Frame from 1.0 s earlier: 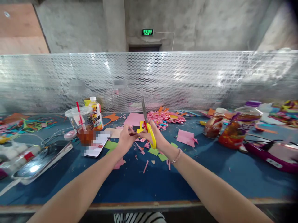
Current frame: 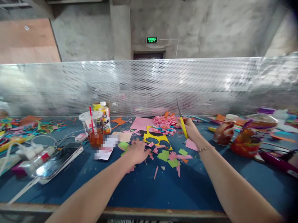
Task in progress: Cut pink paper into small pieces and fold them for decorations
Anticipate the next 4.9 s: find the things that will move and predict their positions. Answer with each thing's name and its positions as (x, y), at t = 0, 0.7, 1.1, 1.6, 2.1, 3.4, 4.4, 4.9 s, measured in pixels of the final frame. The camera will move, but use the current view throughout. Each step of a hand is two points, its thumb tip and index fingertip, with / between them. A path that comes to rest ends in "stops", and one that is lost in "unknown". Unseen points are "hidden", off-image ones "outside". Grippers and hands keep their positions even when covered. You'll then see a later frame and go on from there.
yellow and red scissors: (182, 121) (161, 133) (163, 131) (175, 134) hidden (186, 141) stops
yellow paper with cut-out holes: (156, 138) (156, 138) (156, 138) (156, 138) (156, 138) (151, 132) (166, 119) (171, 126)
left hand: (150, 148)/(144, 141) (138, 143)/(136, 139) (142, 147)/(145, 140) unknown
right hand: (175, 119)/(180, 120) (162, 133)/(163, 131) (164, 132)/(166, 130) (172, 133)/(176, 129) unknown

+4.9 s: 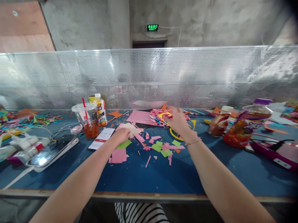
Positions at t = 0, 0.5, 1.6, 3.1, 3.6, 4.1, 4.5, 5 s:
yellow paper with cut-out holes: (167, 118) (175, 124) (175, 124) (173, 122) (195, 109) (214, 125) (204, 124) (204, 124)
left hand: (129, 135)/(130, 138) (128, 135)/(130, 136) (123, 130)/(127, 128) (137, 127)/(136, 126) (137, 128)/(137, 126) (137, 128)/(136, 126) (137, 128)/(136, 126) (141, 128)/(140, 127)
right hand: (165, 119)/(168, 110) (147, 135)/(145, 135) (145, 135)/(139, 132) (182, 128)/(183, 131) (212, 111)/(211, 105) (185, 125)/(183, 122) (173, 129)/(175, 126) (147, 128)/(145, 117)

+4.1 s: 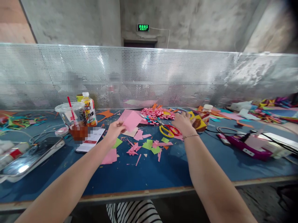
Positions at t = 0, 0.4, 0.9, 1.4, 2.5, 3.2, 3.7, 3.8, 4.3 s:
yellow paper with cut-out holes: (197, 121) (189, 121) stops
pink paper square: (132, 121) (131, 120) (133, 119) (134, 123) (134, 123) (131, 127) (132, 128) (132, 129) (131, 131)
right hand: (173, 123)/(172, 119) (162, 127)/(164, 124) (138, 126)/(136, 116) (141, 126)/(136, 116) (140, 121)/(140, 118) (134, 125)/(136, 127) (136, 125)/(130, 119) (136, 126)/(128, 120) (134, 130)/(124, 125)

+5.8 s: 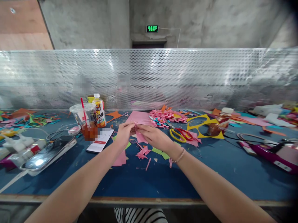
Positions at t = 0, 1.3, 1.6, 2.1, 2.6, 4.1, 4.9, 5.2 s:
right hand: (143, 135)/(134, 131) (144, 136)/(137, 134) (144, 135)/(137, 135) (145, 136)/(137, 137) (145, 135)/(136, 135) (140, 130)/(141, 132) stops

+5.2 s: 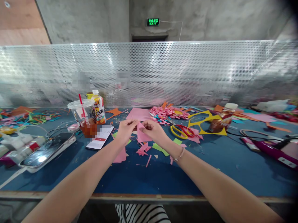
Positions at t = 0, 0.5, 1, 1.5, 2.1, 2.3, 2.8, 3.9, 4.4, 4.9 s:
pink paper square: (142, 133) (143, 132) (142, 132) (142, 133) (142, 133) (142, 133) (143, 133) (143, 130) (142, 122) (138, 120)
left hand: (140, 120)/(141, 122) (138, 122)/(141, 122) (140, 122)/(140, 123) (140, 122)/(140, 122) (139, 121)/(139, 123) (140, 122)/(140, 123) (142, 124)/(141, 125) (138, 122)/(138, 123) (133, 116)/(135, 123) (138, 123)/(133, 122)
right hand: (140, 128)/(142, 128) (141, 127)/(143, 126) (140, 129)/(143, 127) (140, 129)/(142, 128) (139, 130)/(142, 128) (140, 129)/(143, 128) (141, 126)/(144, 127) (143, 125)/(144, 129) (151, 121)/(146, 121) (159, 120)/(158, 114)

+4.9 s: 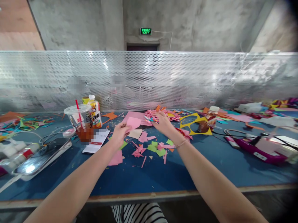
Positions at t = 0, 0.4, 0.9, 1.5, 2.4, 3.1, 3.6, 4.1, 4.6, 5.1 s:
yellow and red scissors: (179, 133) (171, 133) (169, 128) (153, 127) (141, 133) (141, 132) (141, 132) (150, 132) (154, 138) (154, 138)
yellow paper with cut-out holes: (196, 124) (196, 124) (194, 125) (162, 121) (157, 122) stops
pink paper square: (133, 123) (132, 125) (135, 126) (129, 119) (125, 116) (127, 117) (127, 117) (134, 121) (143, 137) (143, 134)
left hand: (133, 126)/(129, 125) (134, 125)/(131, 124) (133, 128)/(131, 122) (129, 123)/(126, 123) (128, 120)/(127, 122) (129, 120)/(128, 124) (129, 121)/(128, 124) (134, 125)/(133, 129) (139, 139)/(141, 140) (139, 133)/(140, 136)
right hand: (153, 123)/(152, 117) (168, 134)/(170, 134) (169, 128)/(173, 130) (149, 126)/(151, 125) (137, 134)/(136, 134) (136, 132)/(142, 140) (136, 133)/(142, 140) (147, 134)/(153, 134) (141, 131)/(139, 130) (143, 129)/(142, 132)

